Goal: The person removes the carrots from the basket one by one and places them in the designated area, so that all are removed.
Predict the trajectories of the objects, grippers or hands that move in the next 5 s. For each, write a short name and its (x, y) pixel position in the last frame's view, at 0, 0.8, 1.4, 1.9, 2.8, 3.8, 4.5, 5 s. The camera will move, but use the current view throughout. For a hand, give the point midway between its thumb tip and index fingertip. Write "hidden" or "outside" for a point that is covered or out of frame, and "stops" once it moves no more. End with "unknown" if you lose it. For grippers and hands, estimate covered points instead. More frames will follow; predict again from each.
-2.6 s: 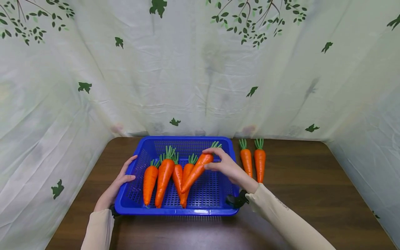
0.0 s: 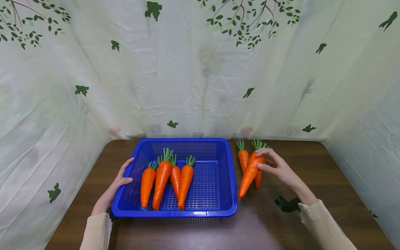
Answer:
orange carrot with green top: (251, 171) (264, 174) (271, 175) (271, 171) (271, 168) stops
right hand: (252, 161) (258, 161) (264, 160) (264, 158) (264, 155) stops

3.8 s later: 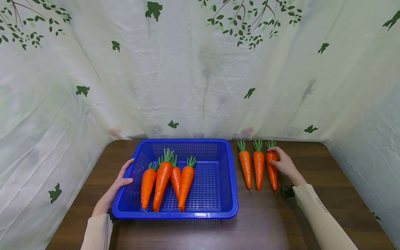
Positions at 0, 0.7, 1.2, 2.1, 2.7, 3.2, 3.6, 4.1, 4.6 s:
right hand: (264, 155) (263, 155) (263, 154) (263, 147) (244, 147) (230, 149) (222, 150) (208, 155) (198, 158)

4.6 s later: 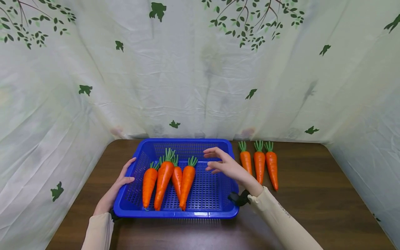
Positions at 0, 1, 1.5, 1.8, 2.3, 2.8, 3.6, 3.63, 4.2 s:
right hand: (200, 157) (192, 162) (189, 165) (188, 165) (187, 167) (183, 170) (180, 171) stops

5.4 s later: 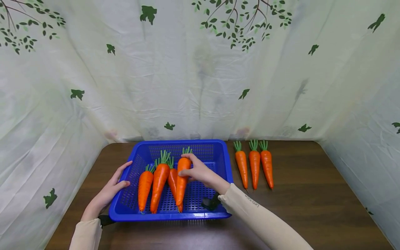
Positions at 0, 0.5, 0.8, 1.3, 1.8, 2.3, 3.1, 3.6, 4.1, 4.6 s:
orange carrot with green top: (182, 180) (188, 178) (191, 177) (205, 173) (222, 171) (234, 170) (252, 170) (262, 170) (270, 168) (277, 167)
right hand: (174, 165) (179, 163) (182, 162) (196, 157) (213, 155) (225, 154) (244, 156) (255, 156) (263, 154) (270, 153)

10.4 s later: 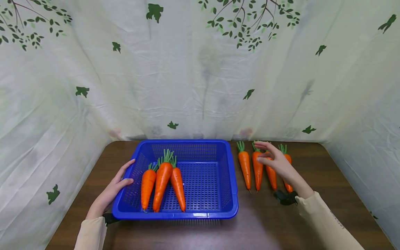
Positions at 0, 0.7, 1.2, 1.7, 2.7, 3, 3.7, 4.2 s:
right hand: (249, 150) (223, 151) (206, 154) (190, 159) (175, 165) (170, 167) (162, 171) (160, 171)

